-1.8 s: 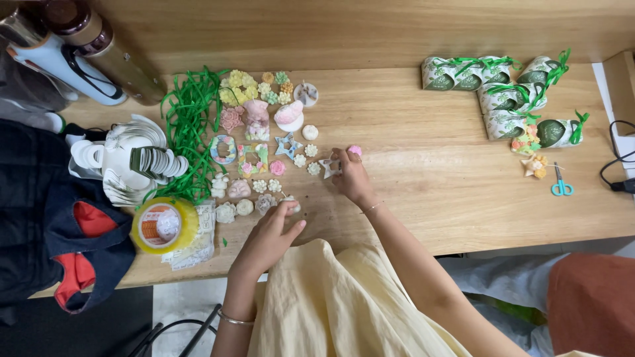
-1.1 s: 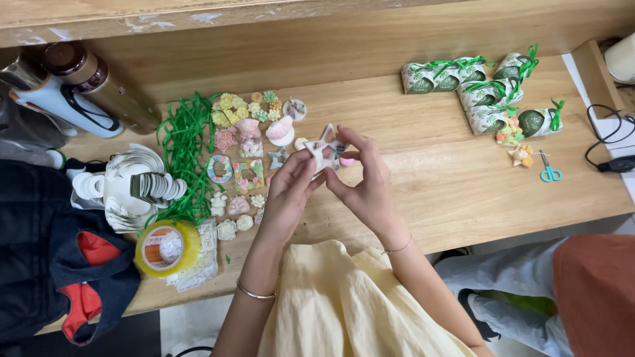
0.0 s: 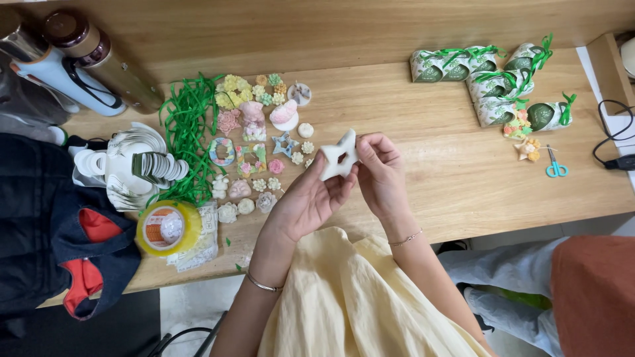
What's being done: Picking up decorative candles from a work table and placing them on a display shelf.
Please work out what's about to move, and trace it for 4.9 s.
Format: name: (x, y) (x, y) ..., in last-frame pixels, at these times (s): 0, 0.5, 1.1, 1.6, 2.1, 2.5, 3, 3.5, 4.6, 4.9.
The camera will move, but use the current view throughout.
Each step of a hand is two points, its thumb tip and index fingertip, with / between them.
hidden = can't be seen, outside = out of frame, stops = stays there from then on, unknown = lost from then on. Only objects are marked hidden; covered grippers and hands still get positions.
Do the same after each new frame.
white star candle with seashells: (339, 157) (343, 155) (338, 150) (329, 145) (338, 155) (360, 146) (333, 160) (283, 262) outside outside
left hand: (318, 155)/(348, 156) (316, 149)/(356, 162) (313, 152)/(347, 145) (326, 154)/(320, 126) (355, 163)/(310, 129) (371, 171)/(335, 133) (357, 182)/(301, 149) (318, 275)/(236, 276) outside outside
right hand: (364, 142)/(359, 143) (379, 141)/(366, 146) (387, 147)/(362, 137) (374, 159)/(363, 134) (364, 161)/(349, 133) (397, 141)/(365, 128) (366, 143)/(337, 138) (312, 224)/(273, 228) outside outside

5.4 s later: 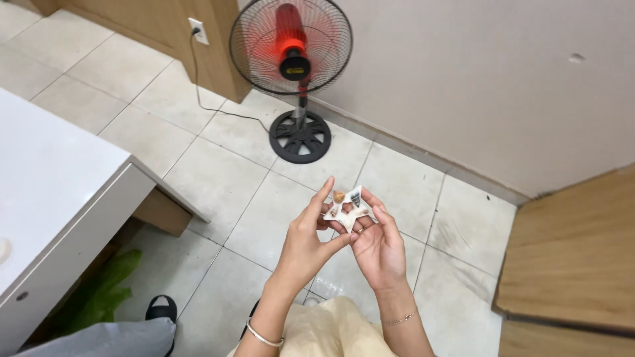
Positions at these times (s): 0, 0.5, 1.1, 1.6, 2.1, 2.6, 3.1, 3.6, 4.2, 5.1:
white star candle with seashells: (347, 208) (269, 121) (164, 6) outside outside outside outside outside outside outside
left hand: (356, 238)/(331, 176) (282, 140)/(249, 97) (176, 17)/outside outside outside outside outside outside outside outside
right hand: (379, 210)/(360, 192) (296, 119)/(282, 112) (189, 3)/(177, 5) outside outside outside outside outside outside outside

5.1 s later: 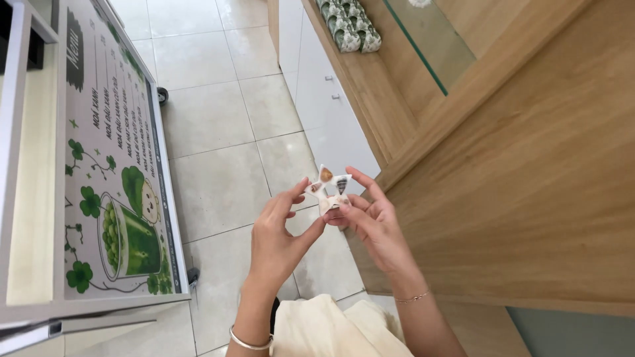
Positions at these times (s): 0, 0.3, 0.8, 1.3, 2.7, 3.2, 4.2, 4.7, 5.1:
white star candle with seashells: (329, 189) (296, 113) (281, 37) (344, 11) (432, 8) outside hidden hidden hidden
left hand: (323, 218)/(306, 178) (285, 131)/(281, 93) (266, 51)/(279, 24) (328, 20)/outside (348, 12)/(356, 13) (351, 14)/(360, 17) (347, 132)/(374, 151) (331, 244)/(369, 271) outside
right hand: (346, 206)/(348, 170) (302, 137)/(316, 110) (276, 56)/(297, 39) (338, 31)/(356, 18) (418, 17)/(439, 18) (426, 7)/outside (315, 189)/(322, 196) (279, 303)/(287, 310) outside

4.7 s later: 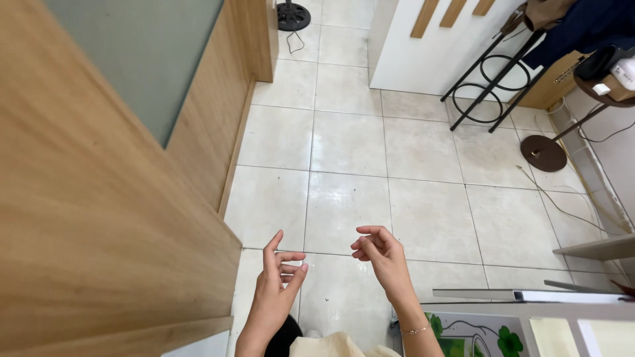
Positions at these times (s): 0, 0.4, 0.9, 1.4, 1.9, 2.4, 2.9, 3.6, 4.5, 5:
left hand: (305, 268)/(280, 230) (312, 162)/(310, 148) (300, 55)/(301, 49) outside outside outside outside outside outside outside
right hand: (365, 239)/(358, 232) (363, 158)/(359, 155) (346, 67)/(344, 65) outside outside outside outside outside outside outside

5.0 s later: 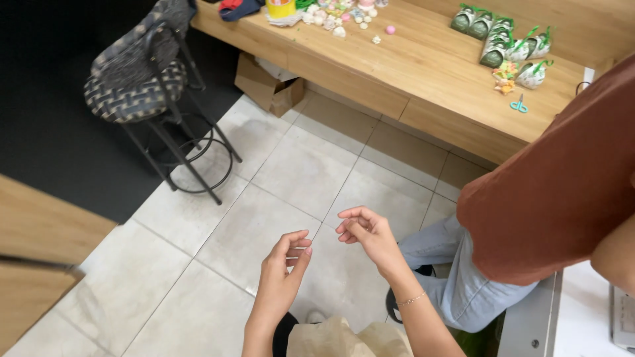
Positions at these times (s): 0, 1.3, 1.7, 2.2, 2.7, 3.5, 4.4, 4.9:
blue star candle with seashells: hidden (358, 14) (358, 14) (358, 14) (358, 14) outside outside outside
left hand: (309, 250)/(306, 234) (320, 18)/(321, 11) outside outside outside outside outside outside
right hand: (348, 223)/(340, 218) (360, 29)/(356, 31) (367, 20)/(373, 20) (353, 21)/(366, 18) outside outside outside outside

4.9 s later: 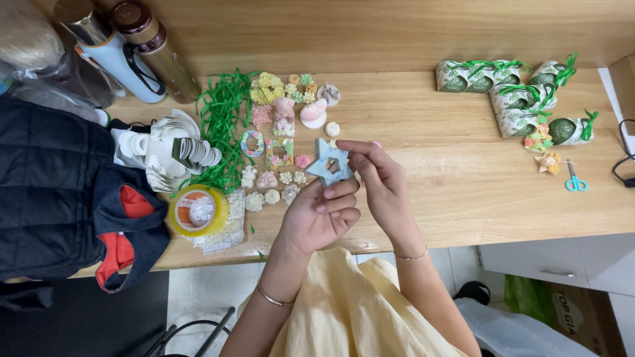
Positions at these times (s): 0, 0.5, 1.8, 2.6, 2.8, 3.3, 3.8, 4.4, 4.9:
blue star candle with seashells: (330, 165) (332, 165) (335, 169) (352, 168) (354, 157) (357, 149) (326, 206) outside outside
left hand: (337, 173)/(339, 175) (323, 169)/(325, 157) (309, 188)/(305, 146) (311, 196)/(320, 156) (313, 199)/(301, 149) (360, 188)/(322, 154) (384, 247)/(328, 223) outside outside
right hand: (358, 156)/(340, 147) (379, 154)/(348, 144) (316, 220)/(373, 174) (345, 198)/(366, 160) (369, 178)/(357, 150) (397, 155)/(360, 152) (367, 213)/(339, 218) outside outside

